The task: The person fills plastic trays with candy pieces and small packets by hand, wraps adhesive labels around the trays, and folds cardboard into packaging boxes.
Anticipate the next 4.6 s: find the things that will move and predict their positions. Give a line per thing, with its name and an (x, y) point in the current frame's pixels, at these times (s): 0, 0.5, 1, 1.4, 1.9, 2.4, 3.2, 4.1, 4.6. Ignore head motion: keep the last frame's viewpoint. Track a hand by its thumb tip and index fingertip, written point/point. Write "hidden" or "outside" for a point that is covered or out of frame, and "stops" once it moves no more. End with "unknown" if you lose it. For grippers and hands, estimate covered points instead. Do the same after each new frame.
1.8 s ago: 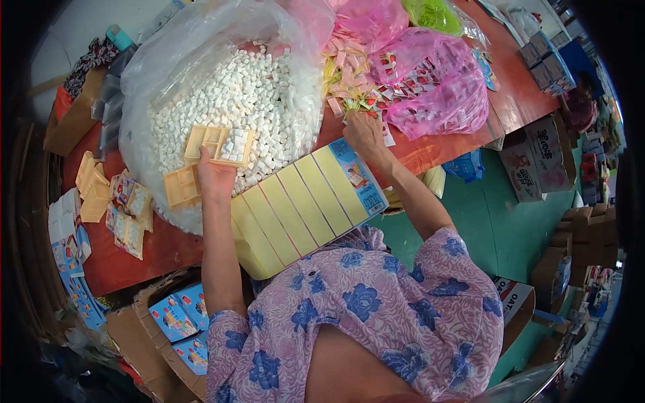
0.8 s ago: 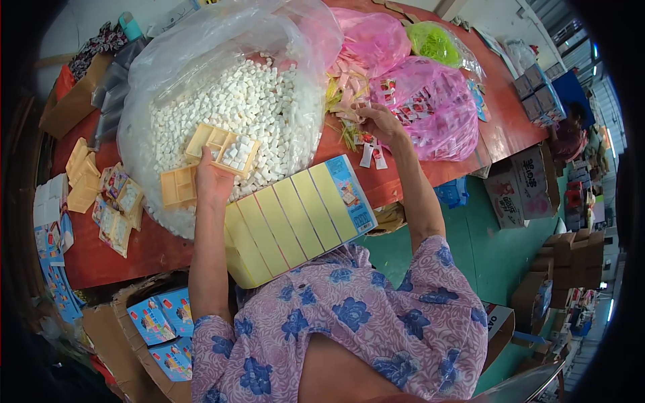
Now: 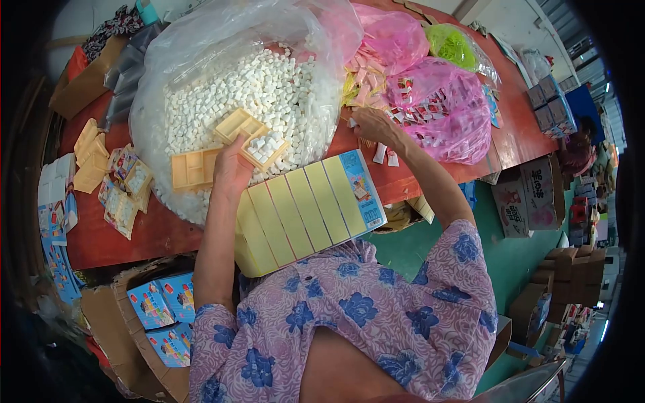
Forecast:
yellow plastic compartment tray: (251, 139) (267, 142) (270, 147) (265, 143) (253, 140) (241, 137) (233, 134) (244, 143) (314, 168)
small red and pink packets: (352, 122) (309, 96) (259, 124) (250, 121) (235, 121) (222, 119) (215, 117) (228, 121) (307, 144)
clear plastic tray lid: hidden hidden hidden hidden hidden hidden (287, 46) (245, 143) (314, 168)
left hand: (241, 133)/(246, 124) (261, 136)/(267, 128) (263, 142)/(267, 130) (254, 138)/(262, 127) (239, 135)/(246, 123) (226, 134)/(232, 122) (219, 129)/(226, 118) (237, 141)/(240, 131) (308, 167)/(312, 157)
right hand: (359, 124)/(356, 122) (308, 102)/(311, 98) (263, 121)/(259, 115) (262, 114)/(260, 109) (269, 150)/(266, 143) (278, 106)/(278, 104) (295, 52)/(300, 53) (272, 139)/(271, 139) (347, 157)/(340, 147)

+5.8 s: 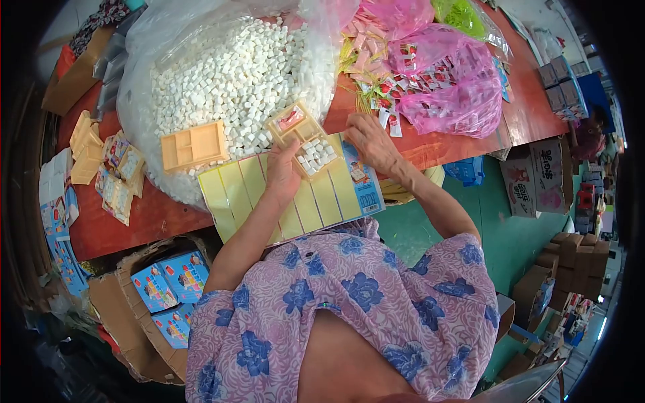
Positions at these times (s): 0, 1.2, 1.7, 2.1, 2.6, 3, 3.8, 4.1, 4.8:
yellow plastic compartment tray: (303, 140) (302, 143) (299, 142) (291, 138) (293, 144) (307, 131) (296, 175) (296, 183) (293, 184)
blue adhesive label: (361, 174) (288, 132) (289, 135) (287, 137) (279, 146) (290, 120) (283, 171) (283, 182) (265, 183)
small red and pink packets: (289, 119) hidden (280, 114) (274, 112) (289, 117) (310, 101) hidden hidden hidden
left hand: (297, 138)/(297, 127) (290, 137)/(288, 124) (285, 140)/(285, 127) (280, 143)/(283, 130) (283, 157)/(283, 141) (249, 140)/(235, 127) (262, 182)/(271, 165) (260, 190)/(276, 180) (255, 193)/(254, 181)
right hand: (354, 143)/(350, 135) (324, 109)/(330, 101) (321, 117)/(326, 106) (309, 133)/(313, 117) (302, 146)/(291, 143) (309, 130)/(301, 129) (302, 192)/(293, 170) (310, 188)/(295, 178) (283, 196)/(274, 178)

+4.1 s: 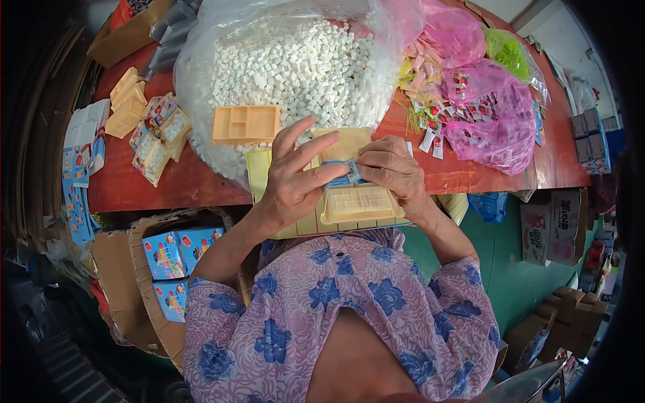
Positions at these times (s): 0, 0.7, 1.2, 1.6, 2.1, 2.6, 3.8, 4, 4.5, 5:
yellow plastic compartment tray: (353, 176) (350, 176) (339, 145) (202, 127) (153, 121) (159, 117) stops
yellow plastic compartment tray: (246, 124) (246, 124) (246, 124) (246, 124) (248, 118) (248, 97) (271, 73) (270, 73) (281, 73) (288, 83)
stack of empty yellow trays: (246, 127) (246, 127) (246, 127) (246, 127) (249, 121) (247, 102) (248, 111) stops
blue adhesive label: (341, 173) (325, 170) (316, 159) (203, 127) (153, 122) (158, 116) stops
clear plastic tray lid: hidden hidden (341, 148) (202, 125) (154, 121) (159, 117) stops
left hand: (321, 174)/(343, 167) (315, 176)/(320, 163) (307, 174)/(300, 160) (194, 136)/(191, 126) (146, 122)/(135, 124) (228, 115)/(233, 120) (281, 74)/(285, 72) (280, 69)/(285, 67) (282, 75)/(288, 70) (285, 84)/(293, 79)
right hand: (370, 182)/(360, 169) (343, 184)/(342, 164) (319, 169)/(320, 143) (278, 147)/(273, 128) (269, 137)/(269, 136) (271, 112)/(275, 111) (282, 72)/(296, 56) (279, 70)/(293, 51) (310, 49)/(309, 39) (380, 98)/(387, 98)

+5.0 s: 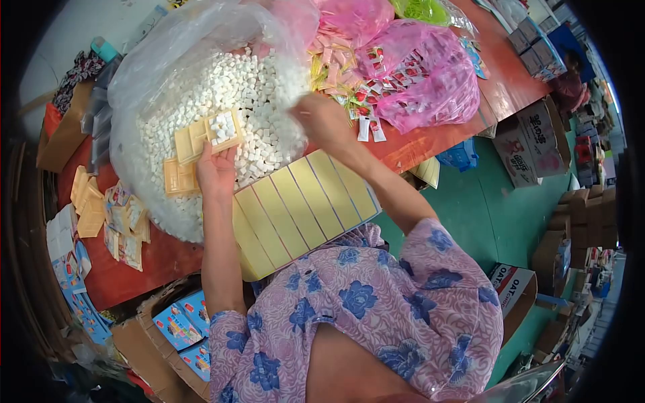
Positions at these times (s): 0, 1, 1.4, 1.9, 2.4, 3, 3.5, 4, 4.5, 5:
yellow plastic compartment tray: (209, 135) (215, 142) (216, 142) (227, 136) (225, 137) (224, 138) (225, 140) (224, 137) (216, 140) (216, 138)
left hand: (204, 140)/(212, 130) (213, 147)/(220, 138) (212, 149)/(219, 140) (216, 142)/(226, 134) (215, 143)/(225, 135) (213, 144)/(224, 135) (214, 144)/(223, 137) (213, 142)/(223, 134) (210, 147)/(220, 137) (206, 148)/(216, 137)
right hand: (292, 114)/(300, 111) (335, 119)/(344, 119) (335, 119)/(345, 121) (327, 124)/(329, 126) (333, 127)/(334, 124) (334, 112)/(333, 109) (339, 115)/(344, 113) (342, 108)/(349, 111) (349, 76)/(351, 69) (331, 64)/(333, 59)

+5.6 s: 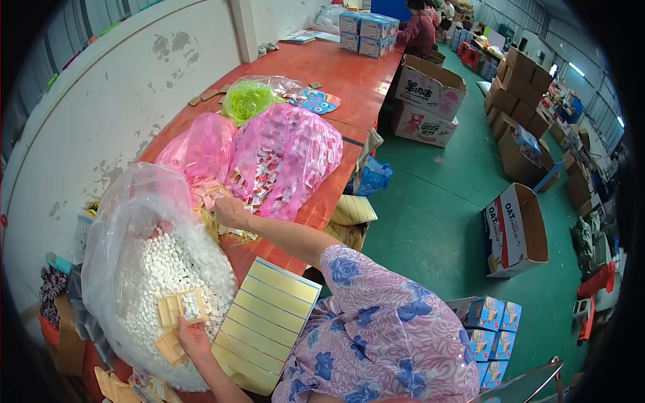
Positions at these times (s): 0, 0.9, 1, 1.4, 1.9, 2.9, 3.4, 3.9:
yellow plastic compartment tray: (182, 307) (193, 307) (192, 308) (193, 308) (197, 308) (199, 312) (200, 312) (187, 324)
small red and pink packets: hidden (172, 303) (171, 304) (174, 304) (178, 300) (181, 307) (181, 311) (170, 321)
left hand: (178, 316)/(181, 308) (187, 312)/(187, 303) (186, 313)/(185, 303) (188, 314)/(187, 305) (191, 314)/(190, 304) (193, 317)/(193, 307) (194, 319)/(193, 308) (182, 333)/(181, 323)
right hand: (219, 210)/(219, 207) (172, 304)/(165, 302) (173, 305)/(165, 303) (176, 299)/(166, 304) (177, 289)/(164, 296) (189, 290)/(185, 288) (182, 304)/(176, 304) (141, 292)/(137, 275)

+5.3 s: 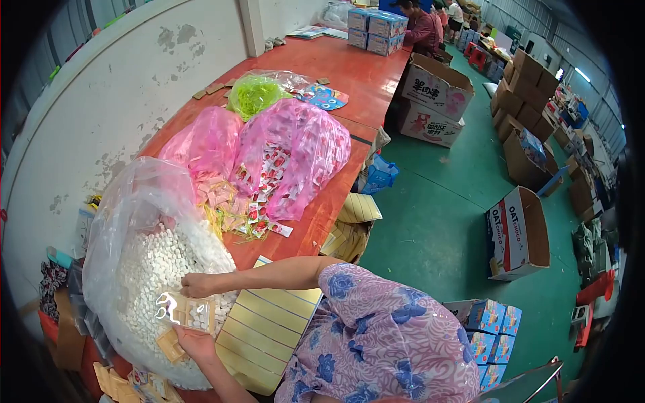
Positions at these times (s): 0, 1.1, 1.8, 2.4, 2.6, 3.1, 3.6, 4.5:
yellow plastic compartment tray: (188, 312) (191, 342) (210, 340) (197, 371) (191, 369) (198, 337) (208, 332) (189, 347)
yellow label backing sheet: (265, 326) (265, 326) (265, 326) (265, 326) (265, 326) (265, 326) (274, 324) (161, 199)
small red and pink packets: hidden (172, 338) (192, 336) (180, 370) (173, 369) (179, 334) (190, 328) (168, 345)
clear plastic tray lid: (183, 309) (191, 342) (210, 340) (197, 371) (191, 369) (198, 337) (208, 332) (189, 347)
left hand: (172, 322)/(178, 308) (190, 346)/(181, 336) (209, 344)/(199, 333) (198, 373)/(186, 364) (192, 374)/(178, 365) (196, 343)/(186, 333) (209, 340)/(198, 326) (185, 354)/(180, 342)
right hand: (182, 291)/(189, 292) (226, 252)/(221, 249) (240, 298)/(228, 289) (205, 329)/(199, 324) (194, 339)/(190, 333) (214, 270)/(211, 266) (250, 303)/(237, 293) (250, 209)/(236, 202)

